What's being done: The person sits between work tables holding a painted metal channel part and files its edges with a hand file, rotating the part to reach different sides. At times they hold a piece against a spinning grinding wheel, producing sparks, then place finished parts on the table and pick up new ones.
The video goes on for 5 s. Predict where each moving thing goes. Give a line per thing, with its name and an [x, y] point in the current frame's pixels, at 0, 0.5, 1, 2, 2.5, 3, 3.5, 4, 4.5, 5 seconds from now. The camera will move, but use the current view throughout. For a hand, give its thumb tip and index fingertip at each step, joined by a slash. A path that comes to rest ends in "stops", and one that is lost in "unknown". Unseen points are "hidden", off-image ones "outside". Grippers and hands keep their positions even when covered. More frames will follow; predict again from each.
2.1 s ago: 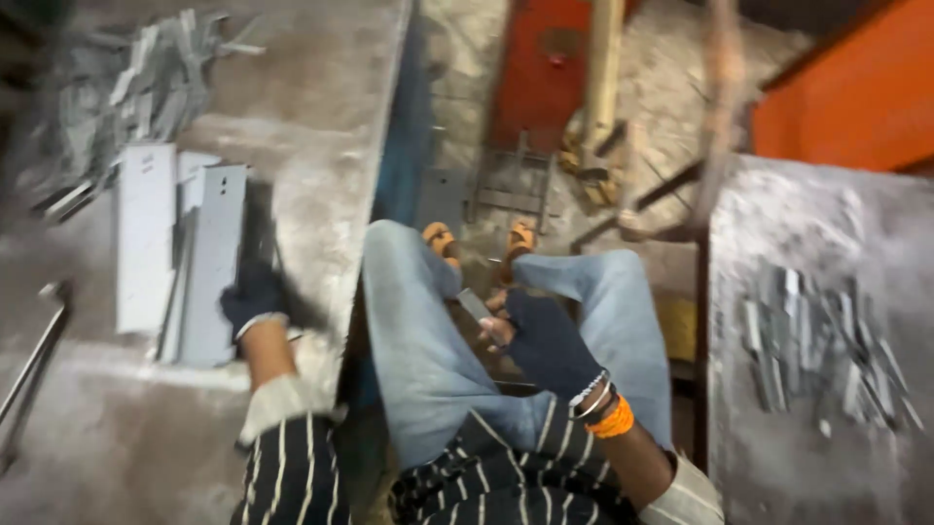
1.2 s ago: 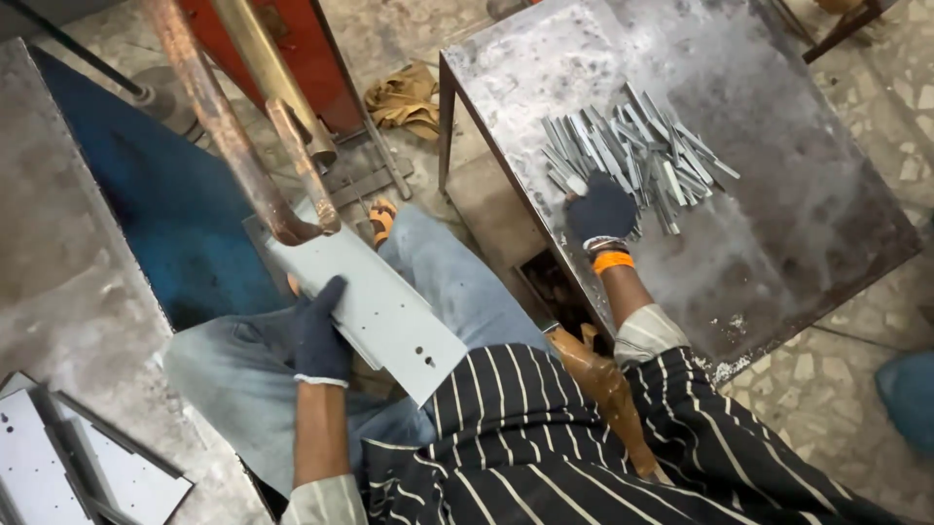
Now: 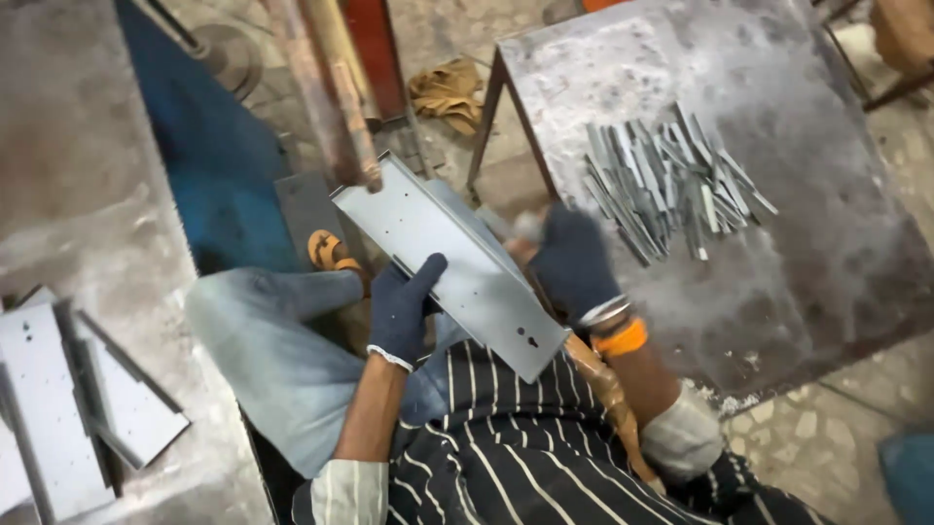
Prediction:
grey metal channel plate: [450, 267] [330, 305] [305, 324] [321, 286] [316, 307] [282, 235] [283, 241] [7, 458] outside outside
small flat metal file: [496, 225] [408, 261] hidden hidden hidden hidden hidden hidden [212, 446] [225, 407]
left hand: [436, 259]/[437, 249] [389, 283]/[383, 268] [375, 288]/[371, 279] [373, 258]/[358, 229] [372, 274]/[360, 255] [323, 188]/[315, 163] [335, 204]/[332, 180] [241, 309]/[218, 294] outside [102, 410]/[112, 381]
right hand: [508, 242]/[533, 233] [408, 282]/[422, 258] [407, 272]/[409, 242] [412, 223]/[437, 235] [410, 246]/[423, 247] [407, 228]/[412, 214] [420, 262]/[429, 254] [326, 323]/[328, 295] [225, 451]/[249, 438] [241, 415]/[247, 407]

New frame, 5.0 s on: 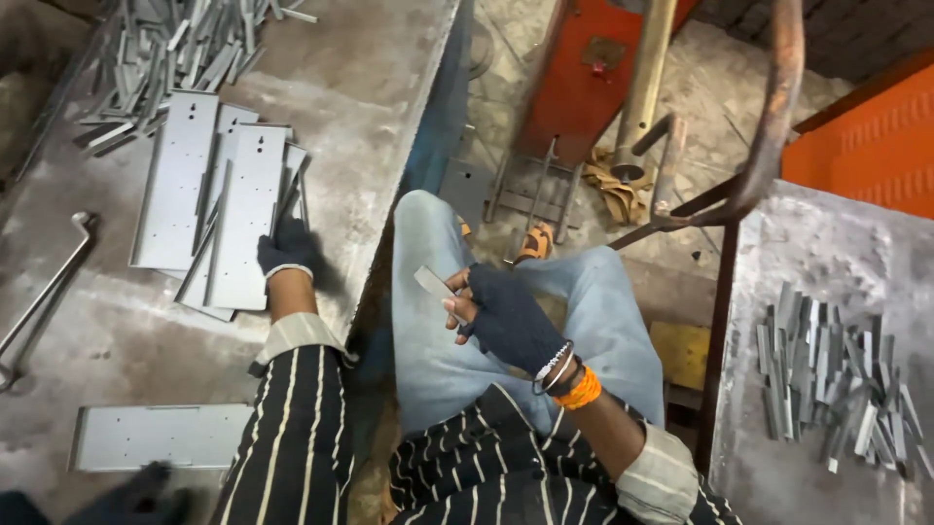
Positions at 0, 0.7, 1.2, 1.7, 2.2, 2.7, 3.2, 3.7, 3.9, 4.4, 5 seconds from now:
grey metal channel plate: [248, 216] [541, 250] [633, 290] [674, 272] [638, 258] [646, 258] [670, 252] [669, 253] [675, 248] [663, 187] [647, 240]
small flat metal file: [435, 286] [647, 281] [644, 274] [641, 267] [637, 259] [686, 277] hidden hidden hidden hidden hidden
left hand: [256, 230]/[277, 214] [508, 222]/[509, 213] [579, 244]/[581, 237] [625, 264]/[622, 262] [606, 275]/[599, 265] [610, 272]/[601, 259] [655, 250]/[637, 228] [657, 239]/[647, 217] [666, 233]/[654, 213] [664, 165]/[659, 146] [651, 216]/[642, 192]
right hand: [447, 300]/[445, 297] [646, 298]/[644, 289] [760, 342]/[769, 346] [666, 306]/[678, 300] [643, 269]/[647, 265] [676, 268]/[700, 251] [706, 273]/[717, 282] [705, 251]/[717, 267] [715, 250]/[722, 264] [717, 247]/[731, 250] [696, 307]/[711, 306]

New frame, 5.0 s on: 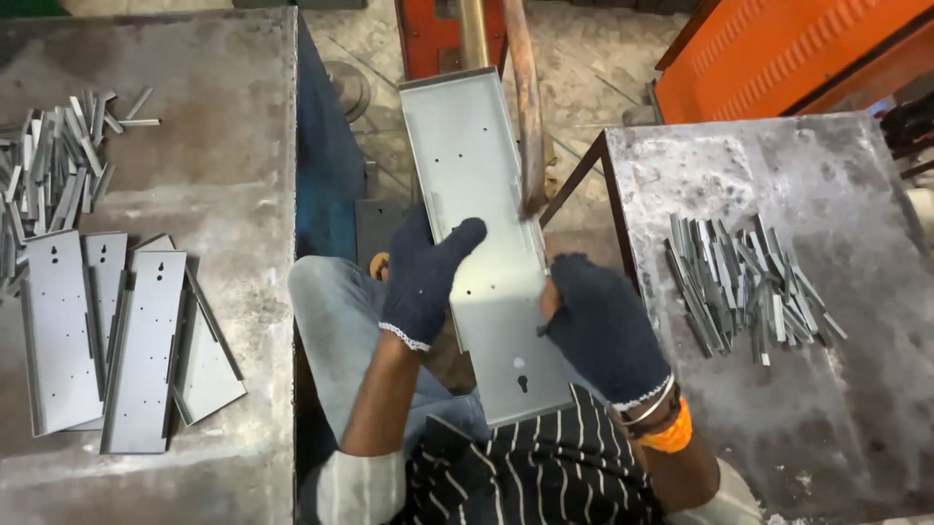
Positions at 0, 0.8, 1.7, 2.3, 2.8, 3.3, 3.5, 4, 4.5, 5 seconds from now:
grey metal channel plate: [485, 248] outside outside stops
grey metal channel plate: [144, 351] [144, 351] [149, 308] [496, 299] [508, 309] [509, 273] [496, 277] [479, 281] [508, 266] [541, 265]
small flat metal file: hidden [308, 400] hidden hidden hidden [523, 297] [525, 259] hidden hidden hidden
left hand: [481, 223]/[471, 200] [169, 496]/[157, 491] [157, 335]/[171, 321] [456, 264]/[465, 255] [467, 271]/[470, 260] [497, 278]/[495, 269] [490, 281]/[489, 273] [478, 287]/[468, 273] [496, 264]/[480, 243] [513, 231]/[497, 208]
right hand: [549, 297]/[560, 293] [320, 411]/[337, 396] [380, 350]/[391, 344] [672, 283]/[686, 286] [679, 265]/[702, 259] [523, 302]/[528, 288] [536, 269]/[538, 264] [526, 263]/[549, 236] [556, 260]/[554, 227] [567, 239]/[582, 231]

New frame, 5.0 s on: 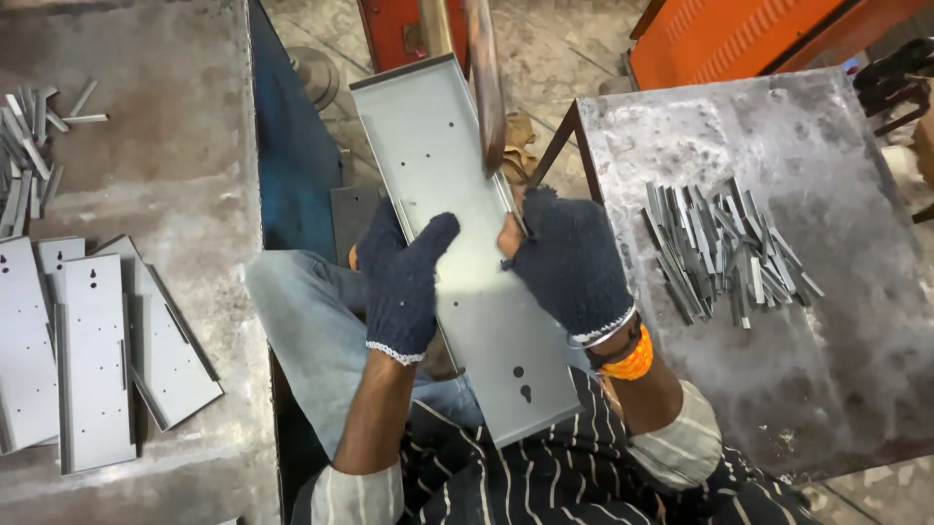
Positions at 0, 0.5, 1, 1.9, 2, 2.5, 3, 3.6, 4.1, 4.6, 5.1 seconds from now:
grey metal channel plate: [464, 251] [469, 252] [457, 186] [467, 203] [451, 199] [252, 384] outside stops
grey metal channel plate: [171, 347] [171, 347] [171, 347] [171, 347] [171, 347] [171, 347] [171, 347] [180, 353] [202, 363] [342, 257] [498, 267]
small flat metal file: hidden hidden hidden hidden hidden [279, 398] [241, 415] [305, 369] [306, 357] hidden hidden
left hand: [449, 220]/[434, 198] [447, 225]/[432, 202] [438, 151]/[430, 132] [431, 182]/[444, 163] [425, 200]/[416, 162] [180, 426]/[155, 418] [164, 455]/[160, 453] [220, 343]/[217, 362] [201, 367]/[217, 377] [303, 249]/[307, 238] [455, 253]/[452, 240]
right hand: [503, 224]/[518, 216] [498, 232]/[522, 238] [518, 222]/[528, 208] [507, 238]/[531, 240] [473, 235]/[504, 231] [296, 409]/[318, 390] [267, 415]/[272, 406] [322, 372]/[329, 366] [325, 360]/[331, 356] [570, 266]/[577, 268] [657, 236]/[668, 237]

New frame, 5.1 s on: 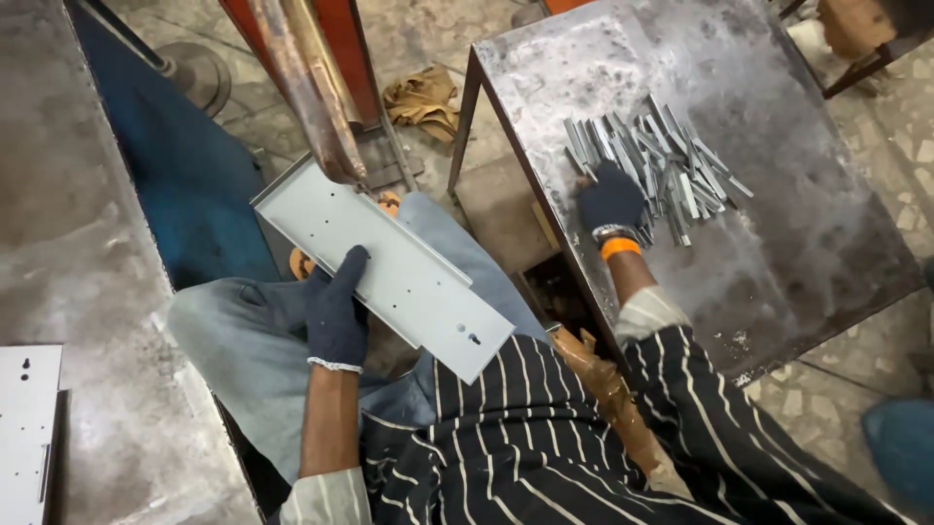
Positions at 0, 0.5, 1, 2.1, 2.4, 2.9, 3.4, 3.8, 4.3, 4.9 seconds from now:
grey metal channel plate: [382, 268] [370, 248] [329, 277] [323, 266] [343, 262] [353, 254] [315, 192] [330, 207] [198, 331] outside
small flat metal file: hidden hidden [365, 246] hidden hidden hidden hidden hidden hidden [210, 451]
left hand: [355, 256]/[354, 239] [390, 246]/[393, 240] [367, 264]/[365, 253] [352, 244]/[335, 216] [351, 230]/[342, 206] [354, 220]/[344, 192] [310, 158]/[305, 137] [317, 178]/[306, 151] [254, 288]/[224, 267] outside
right hand: [582, 178]/[593, 176] [421, 259]/[432, 248] [382, 254]/[388, 247] [397, 224]/[412, 220] [395, 208]/[421, 214] [403, 199]/[428, 203] [401, 210]/[413, 195] [417, 229]/[428, 222] [317, 289]/[336, 276] [234, 447]/[243, 441]

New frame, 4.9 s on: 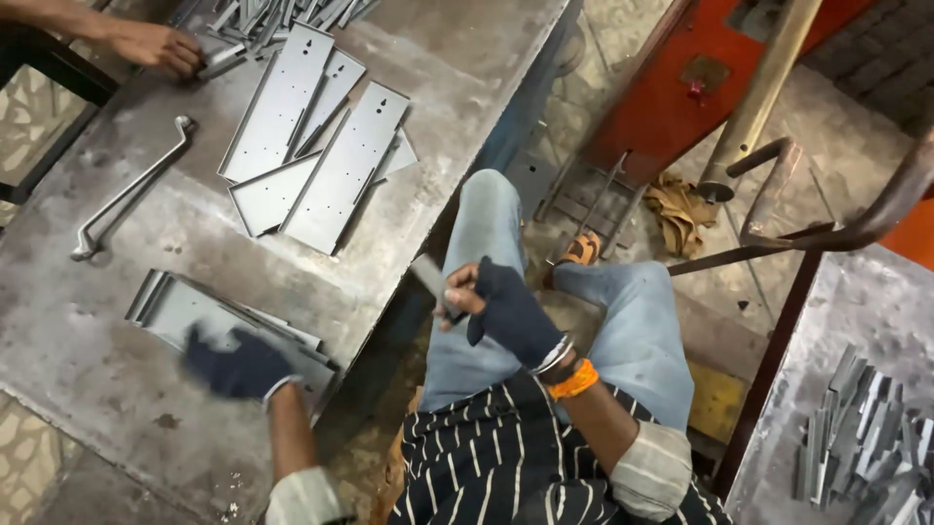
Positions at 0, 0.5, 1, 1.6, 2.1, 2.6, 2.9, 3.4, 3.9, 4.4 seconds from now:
grey metal channel plate: [233, 338] [437, 353] stops
grey metal channel plate: [346, 168] [338, 165] [436, 180] [609, 286] [632, 305] [663, 286] [687, 298] [660, 285] [659, 266] [665, 276]
small flat metal file: [432, 280] [484, 253] [531, 252] hidden hidden hidden [686, 272] [688, 267] [691, 263] [700, 249]
thin metal strip: hidden hidden hidden hidden hidden [831, 348] [668, 319] [654, 290] [660, 271] [656, 319]
left hand: [230, 329]/[200, 326] [340, 187]/[360, 178] [386, 159]/[391, 149] [599, 242]/[606, 237] [622, 255]/[627, 250] [647, 278]/[643, 260] [661, 295]/[665, 278] [653, 285]/[648, 271] [657, 296]/[649, 279] [649, 302]/[643, 277]
right hand: [451, 294]/[448, 295] [495, 277]/[489, 255] [534, 279]/[529, 260] [775, 392]/[805, 402] [820, 418]/[835, 427] [878, 350]/[877, 359] [672, 275]/[697, 268] [707, 292]/[721, 296] [693, 280]/[698, 279] [697, 260]/[712, 259]

